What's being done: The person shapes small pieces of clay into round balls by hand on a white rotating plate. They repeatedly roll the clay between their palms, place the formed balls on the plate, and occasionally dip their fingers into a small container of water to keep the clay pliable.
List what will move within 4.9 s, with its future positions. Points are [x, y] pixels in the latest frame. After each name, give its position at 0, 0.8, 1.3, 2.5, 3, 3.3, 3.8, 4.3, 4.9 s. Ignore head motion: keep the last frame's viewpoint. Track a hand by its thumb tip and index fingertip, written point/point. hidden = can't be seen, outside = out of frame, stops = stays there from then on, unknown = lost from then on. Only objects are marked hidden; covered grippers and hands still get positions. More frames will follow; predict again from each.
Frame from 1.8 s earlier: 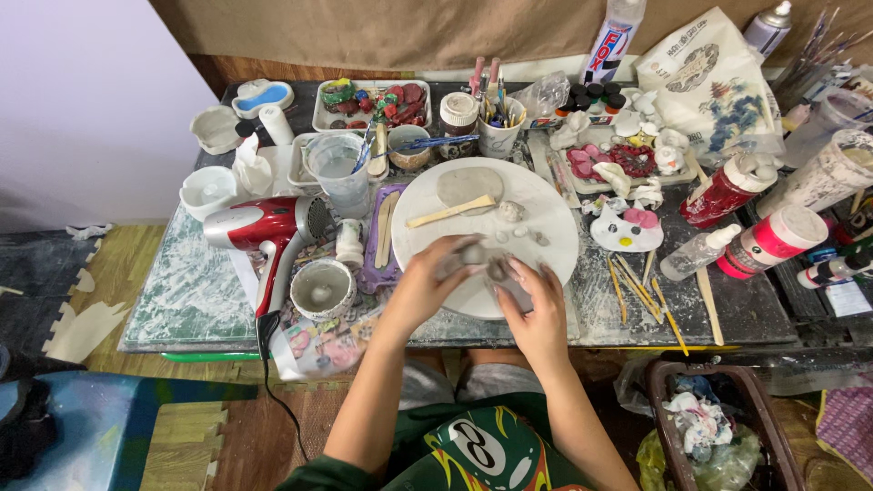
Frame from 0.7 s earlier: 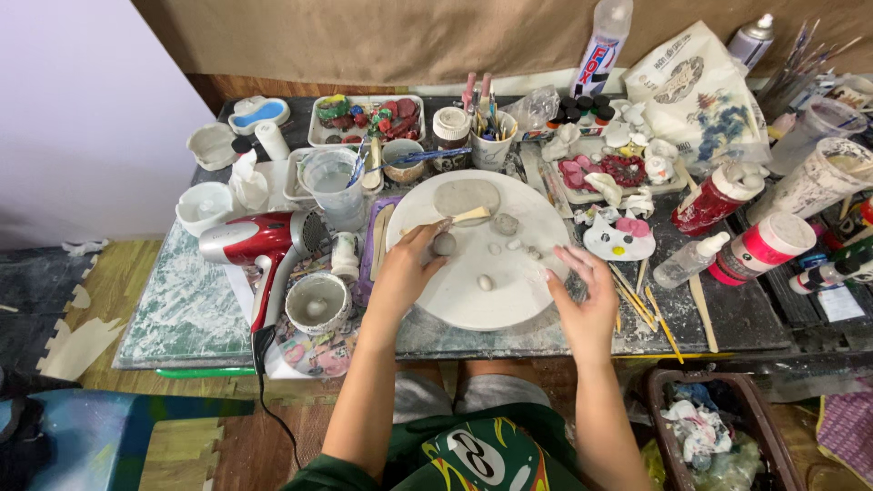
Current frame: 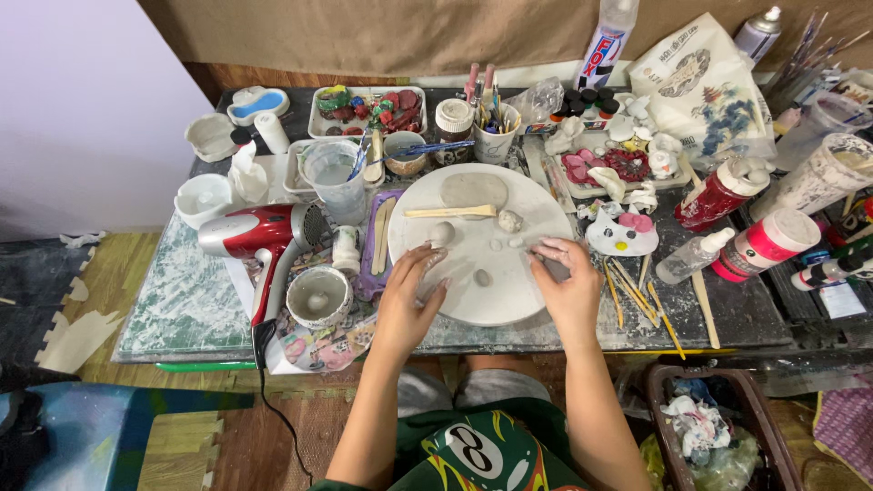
rough whitish clay lump: [509, 221] [509, 221] [508, 222] [500, 279] [502, 287] [495, 288] [500, 280] [532, 267] [519, 272]
small grey clay piece: [533, 250] [484, 275] [452, 291] hidden hidden hidden hidden hidden hidden
left hand: [443, 285]/[438, 253] [461, 270]/[487, 246] [441, 270]/[457, 246] [477, 260]/[495, 240] [485, 267]/[499, 241] [477, 262]/[484, 236] [473, 258]/[486, 228] [502, 262]/[506, 232] [517, 270]/[527, 252]
right hand: [532, 258]/[548, 242] [473, 308]/[472, 279] [500, 241]/[510, 205] [504, 295]/[510, 269] [496, 304]/[510, 275] [493, 308]/[503, 275] [496, 296]/[507, 273] [537, 277]/[537, 262] [525, 279]/[525, 265]

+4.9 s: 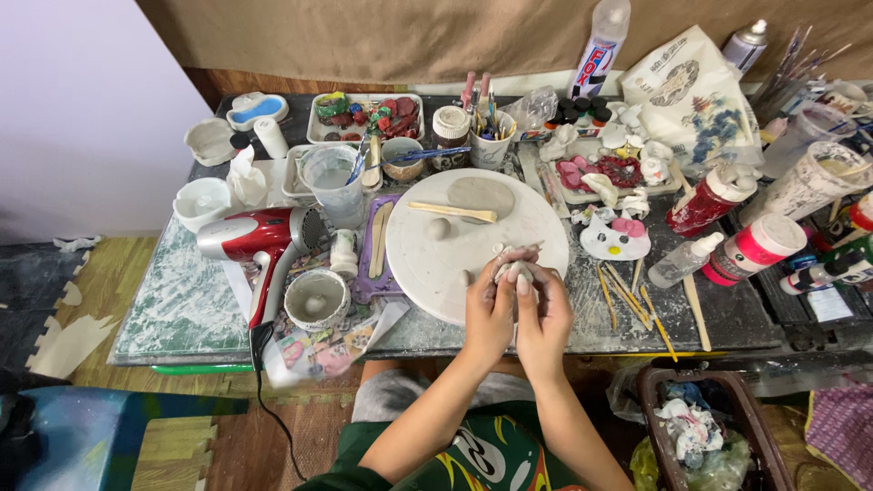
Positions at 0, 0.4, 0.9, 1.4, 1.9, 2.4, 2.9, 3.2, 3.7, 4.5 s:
rough whitish clay lump: [517, 273] [518, 280] [556, 270] [496, 279] [501, 281] [504, 277] [563, 238] [557, 239] [544, 240] [544, 240]
left hand: [515, 272]/[525, 254] [510, 280]/[517, 258] [443, 254]/[464, 243] [493, 280]/[490, 248] [493, 282]/[496, 257] [485, 273]/[504, 260] [453, 259]/[484, 254] [449, 265]/[464, 236] [435, 267]/[430, 232] [434, 301]/[441, 238]
right hand: [523, 280]/[522, 266] [521, 289]/[520, 274] [566, 275]/[564, 258] [507, 292]/[506, 275] [507, 292]/[511, 275] [520, 285]/[509, 272] [553, 231]/[561, 221] [543, 250]/[550, 220] [500, 283]/[488, 260] [433, 316]/[421, 252]

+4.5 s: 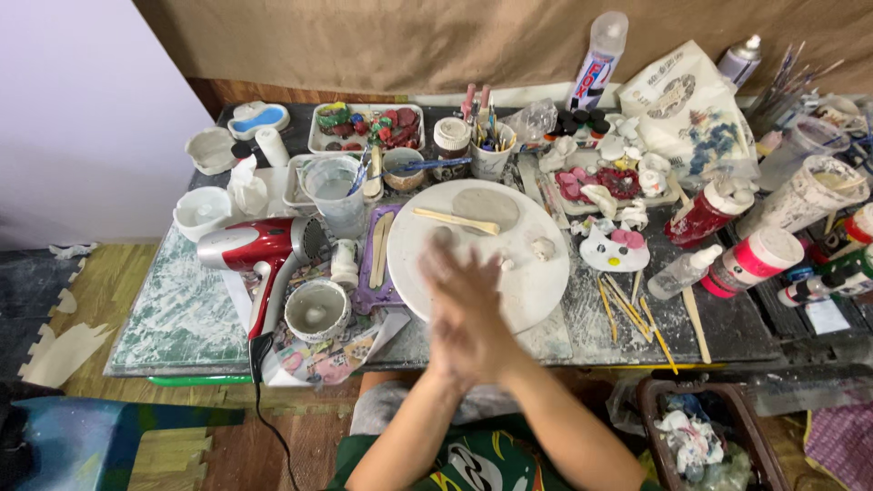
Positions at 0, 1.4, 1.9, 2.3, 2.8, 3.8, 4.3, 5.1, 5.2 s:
left hand: [433, 310]/[439, 247] [416, 289]/[460, 255] [435, 345]/[417, 267] [445, 287]/[467, 272] [422, 273]/[472, 243] [448, 274]/[484, 249] [445, 278]/[494, 276] [454, 308]/[469, 251] [454, 286]/[479, 264]
right hand: [433, 325]/[420, 261] [447, 319]/[442, 268] [428, 376]/[424, 270] [467, 316]/[444, 239] [465, 309]/[454, 269] [485, 289]/[481, 226] [464, 310]/[470, 247] [444, 351]/[433, 279] [486, 303]/[489, 230]

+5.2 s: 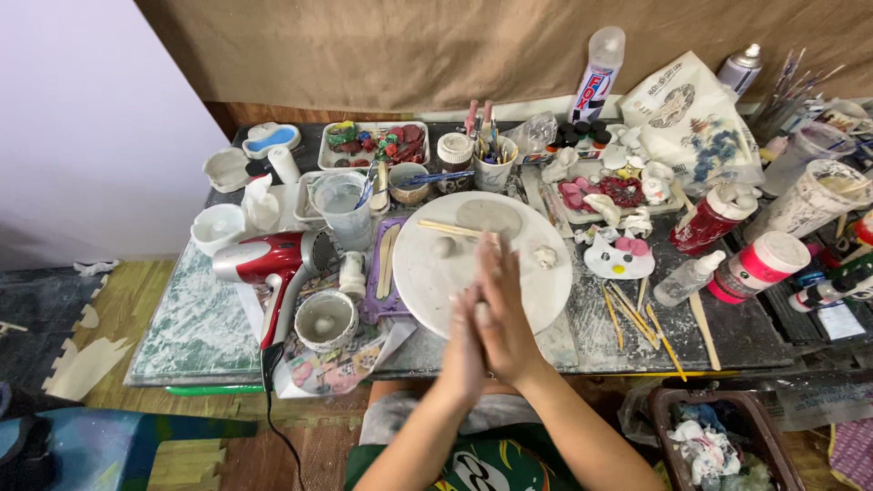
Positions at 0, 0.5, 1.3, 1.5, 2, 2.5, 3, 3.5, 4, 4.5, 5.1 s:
left hand: [454, 295]/[481, 274] [484, 301]/[480, 255] [475, 287]/[497, 258] [480, 290]/[513, 270] [420, 281]/[476, 250] [468, 347]/[460, 260] [435, 289]/[451, 257] [440, 279]/[470, 249] [415, 301]/[474, 258] [465, 331]/[461, 273] [475, 293]/[517, 288]
right hand: [483, 310]/[486, 240] [484, 403]/[464, 291] [480, 358]/[472, 280] [506, 312]/[497, 245] [468, 328]/[468, 263] [477, 348]/[468, 264] [470, 347]/[472, 260] [473, 411]/[456, 293] [477, 324]/[488, 269] [451, 406]/[454, 304] [483, 357]/[519, 270]

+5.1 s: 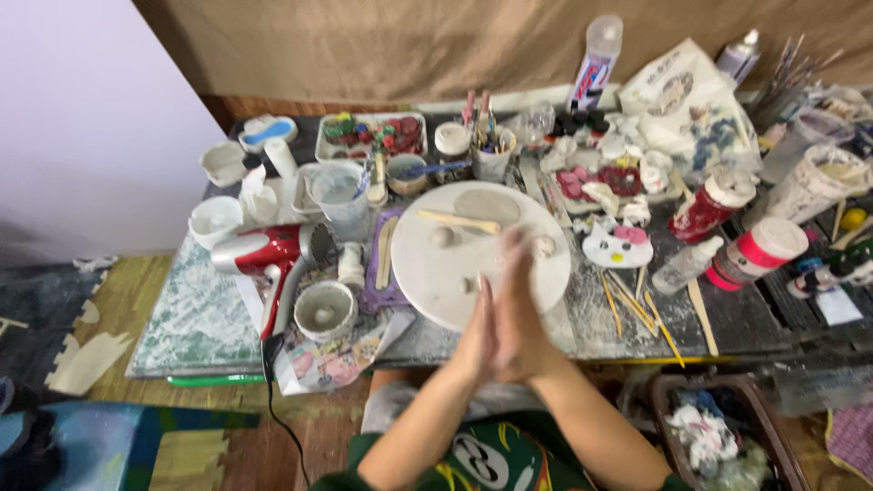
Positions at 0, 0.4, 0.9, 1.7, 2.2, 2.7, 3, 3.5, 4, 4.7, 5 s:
left hand: [478, 278]/[521, 273] [472, 276]/[498, 253] [489, 300]/[500, 273] [505, 281]/[512, 245] [461, 283]/[493, 257] [450, 287]/[480, 249] [420, 290]/[470, 251] [468, 302]/[476, 255] [447, 280]/[474, 245] [411, 294]/[448, 241] [445, 286]/[486, 266]
right hand: [486, 340]/[521, 253] [455, 373]/[443, 284] [503, 333]/[497, 258] [494, 371]/[482, 273] [491, 290]/[497, 228] [429, 417]/[422, 309] [450, 312]/[453, 260] [482, 341]/[476, 253] [478, 346]/[449, 263] [474, 299]/[465, 256] [475, 295]/[458, 254]

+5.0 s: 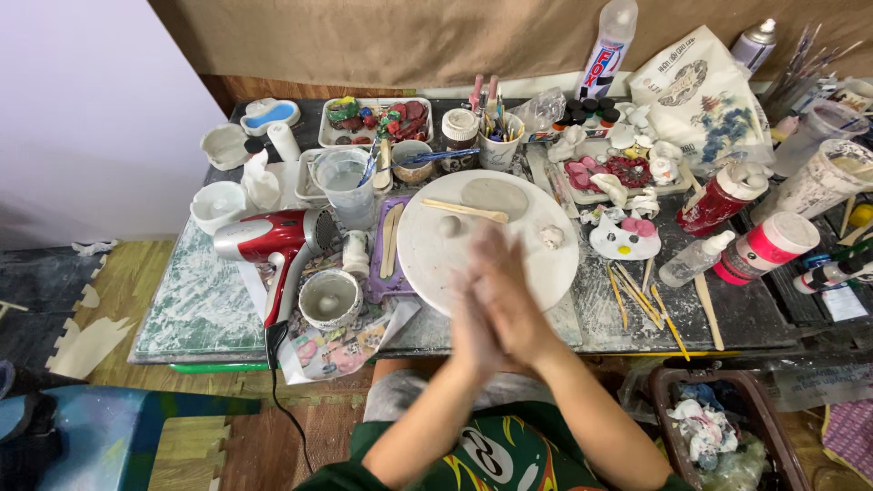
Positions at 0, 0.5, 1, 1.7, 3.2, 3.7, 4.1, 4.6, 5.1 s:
left hand: [449, 276]/[490, 257] [483, 273]/[523, 255] [475, 366]/[454, 292] [460, 276]/[508, 256] [477, 286]/[512, 249] [430, 248]/[469, 229] [427, 262]/[459, 230] [454, 279]/[501, 237] [385, 277]/[444, 225]
right hand: [481, 286]/[463, 244] [523, 311]/[510, 234] [478, 328]/[478, 250] [505, 303]/[503, 258] [530, 292]/[541, 227] [467, 343]/[480, 265] [465, 333]/[472, 271] [453, 361]/[444, 282] [445, 331]/[441, 259]

